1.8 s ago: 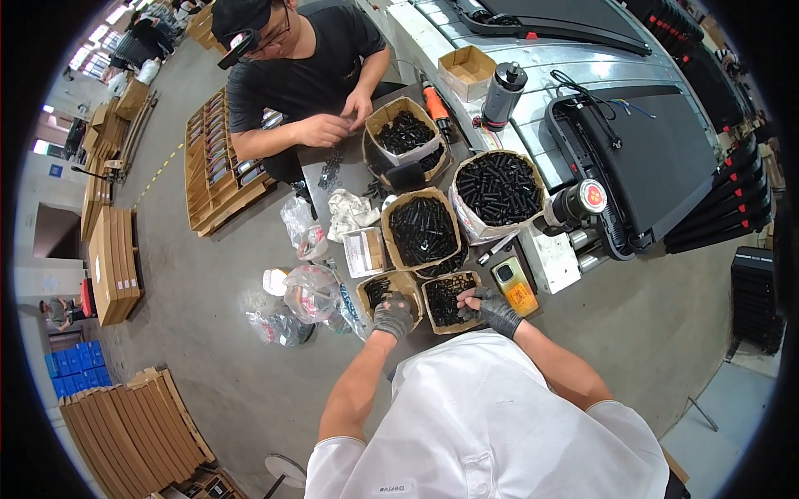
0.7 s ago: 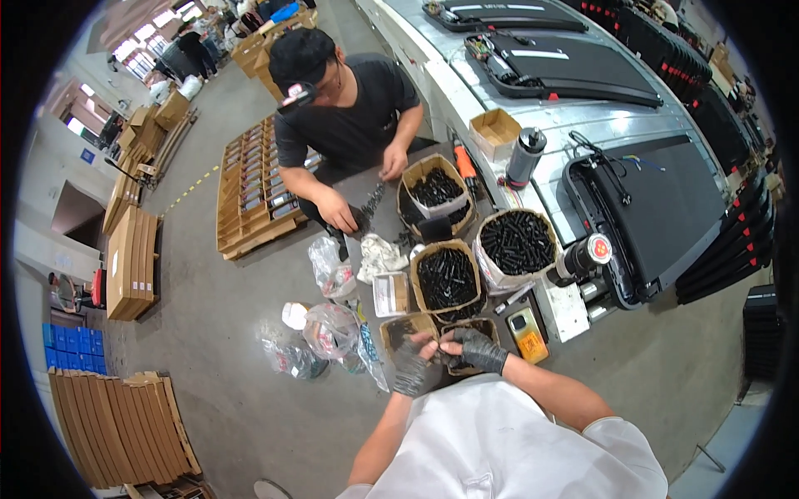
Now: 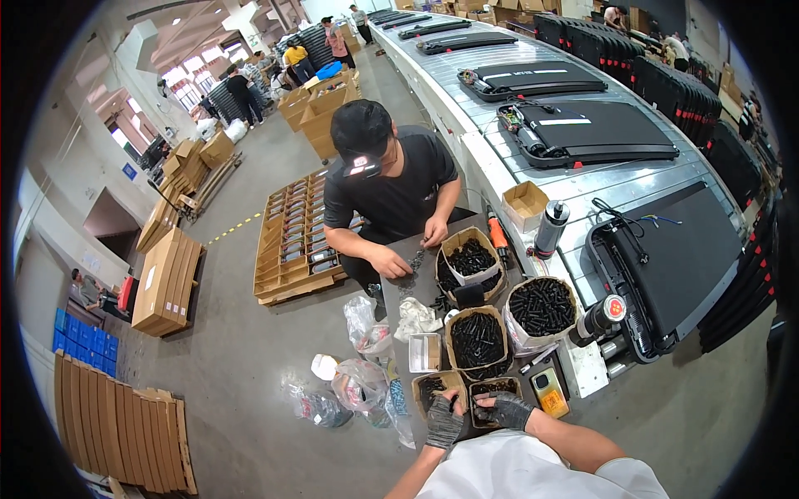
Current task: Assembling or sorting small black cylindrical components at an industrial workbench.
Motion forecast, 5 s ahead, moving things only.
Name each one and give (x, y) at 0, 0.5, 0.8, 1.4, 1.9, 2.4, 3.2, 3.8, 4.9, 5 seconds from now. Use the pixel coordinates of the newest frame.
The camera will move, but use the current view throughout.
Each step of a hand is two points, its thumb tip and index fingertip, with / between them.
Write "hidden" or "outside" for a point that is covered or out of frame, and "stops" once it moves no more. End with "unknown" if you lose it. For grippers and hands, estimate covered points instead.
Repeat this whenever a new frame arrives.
handful of black bolts: (454, 400) (468, 399) (474, 401) (484, 396) (483, 403) (481, 405) (488, 406) (490, 402) (475, 401) (464, 409)
left hand: (459, 401)/(457, 390) (474, 396)/(472, 392) (476, 398)/(475, 393) (483, 396)/(483, 389) (484, 404)/(484, 399) (479, 406)/(480, 404) (484, 403)/(489, 402) (487, 404)/(491, 401) (473, 402)/(475, 395) (462, 407)/(465, 400)
right hand: (479, 404)/(472, 400) (480, 401)/(473, 399) (482, 401)/(476, 396) (492, 392)/(487, 392) (491, 401)/(490, 402) (508, 398)/(495, 393) (500, 400)/(497, 398) (506, 396)/(501, 394) (504, 397)/(499, 393) (511, 396)/(502, 391)

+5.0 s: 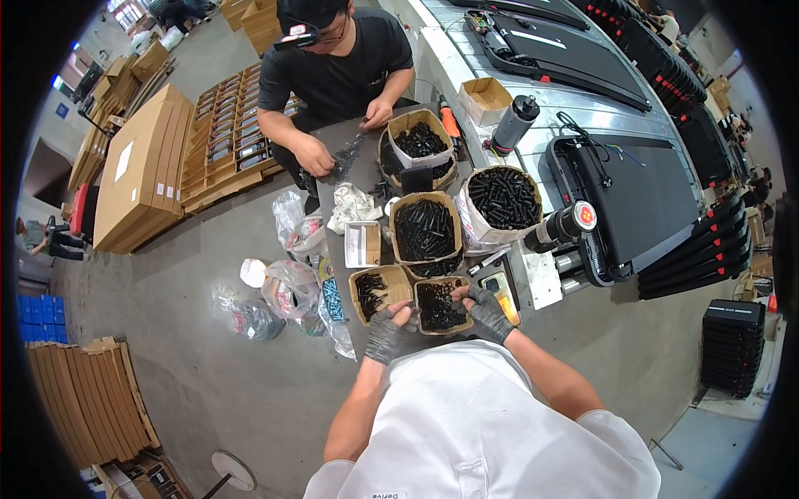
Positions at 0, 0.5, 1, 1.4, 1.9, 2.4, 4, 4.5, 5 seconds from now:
handful of black bolts: (411, 312) (393, 344) (405, 346) (407, 341) (408, 334) (414, 320) (424, 307) (433, 312) (437, 308)
left hand: (408, 310)/(411, 302) (393, 342)/(394, 335) (405, 345)/(410, 337) (405, 340)/(407, 332) (408, 333)/(411, 326) (413, 321)/(417, 315) (420, 306)/(423, 299) (427, 313)/(431, 310) (432, 312)/(434, 309)
right hand: (462, 300)/(452, 293) (472, 304)/(457, 292) (449, 303)/(446, 297) (447, 310)/(438, 301) (454, 305)/(442, 302) (452, 300)/(444, 300) (464, 305)/(448, 293) (457, 303)/(449, 297) (448, 303)/(442, 301)

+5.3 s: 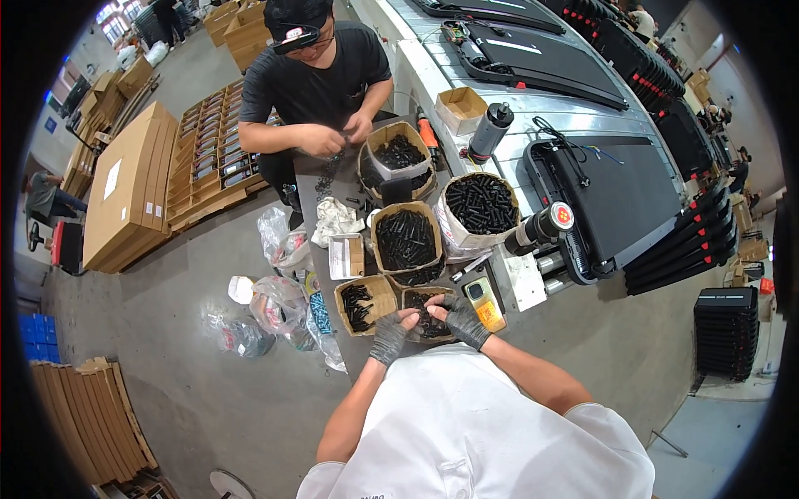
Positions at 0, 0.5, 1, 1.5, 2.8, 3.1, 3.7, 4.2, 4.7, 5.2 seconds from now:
handful of black bolts: (421, 312) (423, 309) (423, 310) (422, 319) (407, 248) hidden hidden hidden hidden hidden
left hand: (416, 315)/(420, 314) (421, 312)/(421, 307) (425, 316)/(424, 304) (427, 325)/(426, 320) (420, 255)/(416, 252) (428, 258)/(424, 254) (396, 257)/(396, 251) (398, 253)/(400, 249) (405, 250)/(405, 245) (412, 245)/(410, 241)

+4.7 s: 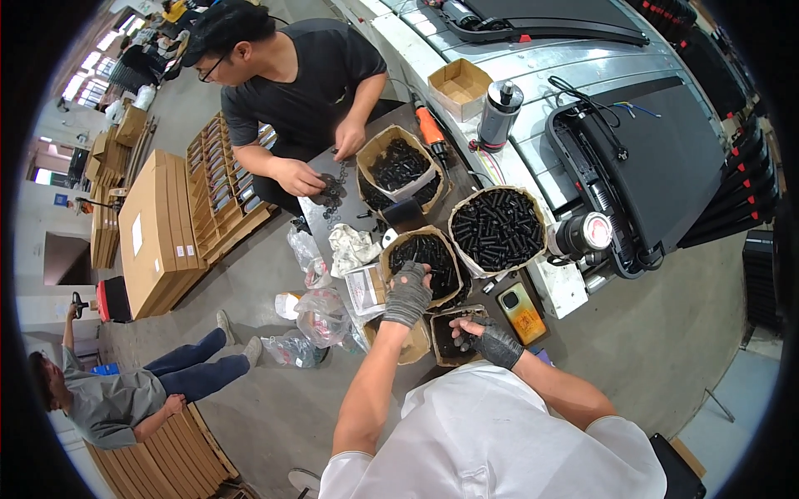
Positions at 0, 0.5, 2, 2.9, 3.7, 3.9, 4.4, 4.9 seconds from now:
handful of black bolts: hidden hidden hidden (386, 322) (398, 323) (412, 333) (448, 343) (448, 344)
left hand: (427, 274)/(427, 268) (433, 270)/(431, 264) (437, 261)/(431, 249) (394, 344)/(393, 336) (408, 327)/(402, 320) (416, 336)/(414, 328) (446, 347)/(443, 338) (444, 349)/(443, 339)
right hand: (464, 322)/(452, 327) (466, 322)/(454, 326) (471, 320)/(459, 312) (485, 330)/(473, 319) (482, 332)/(471, 327) (468, 332)/(460, 331) (456, 346)/(454, 338) (460, 342)/(456, 341)

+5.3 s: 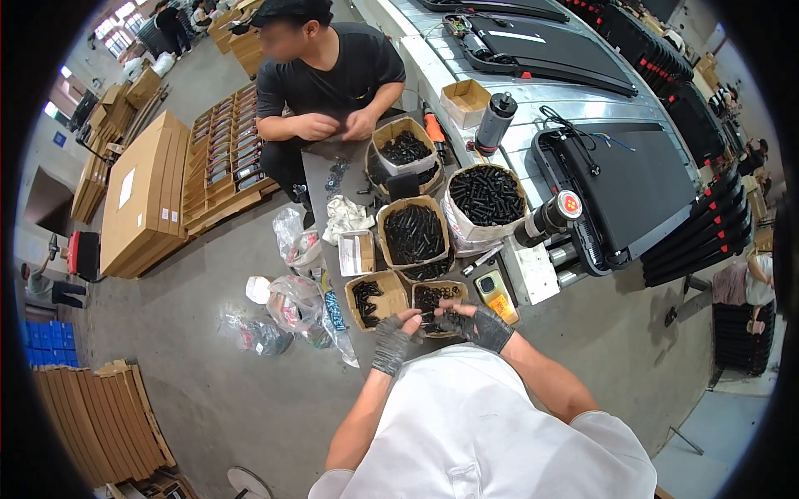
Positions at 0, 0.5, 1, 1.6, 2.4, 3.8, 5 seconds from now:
handful of black bolts: (424, 318) (434, 312) (436, 309) (430, 304) (430, 301) (436, 296) (422, 308)
left hand: (418, 317)/(420, 312) (423, 314)/(427, 312) (431, 310)/(433, 307) (422, 303)/(428, 297) (425, 300)/(428, 295) (431, 297)/(432, 289) (416, 307)/(420, 302)

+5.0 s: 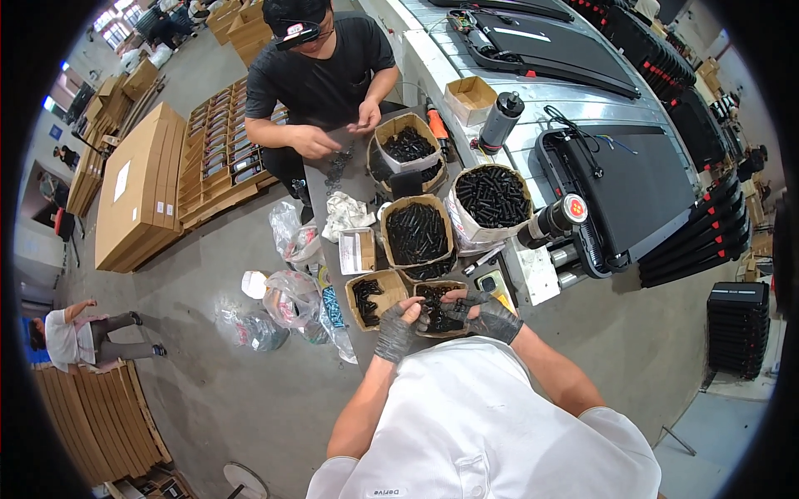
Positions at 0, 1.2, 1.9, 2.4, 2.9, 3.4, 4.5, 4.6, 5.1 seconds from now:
handful of black bolts: (423, 307) (424, 313) (431, 307) (432, 308) (436, 303) (412, 231) hidden hidden hidden
left hand: (418, 306)/(422, 300) (414, 315)/(420, 313) (423, 308)/(429, 304) (429, 309)/(433, 303) (433, 309)/(437, 301) (399, 300)/(400, 293) (381, 306)/(382, 290) (381, 305)/(383, 287) (386, 315)/(370, 292)
right hand: (469, 313)/(449, 295) (438, 308)/(434, 308) (437, 307)/(439, 301) (437, 309)/(436, 302) (442, 308)/(440, 297) (416, 239)/(413, 231) (418, 271)/(417, 261) (430, 295)/(428, 286) (438, 317)/(436, 311)

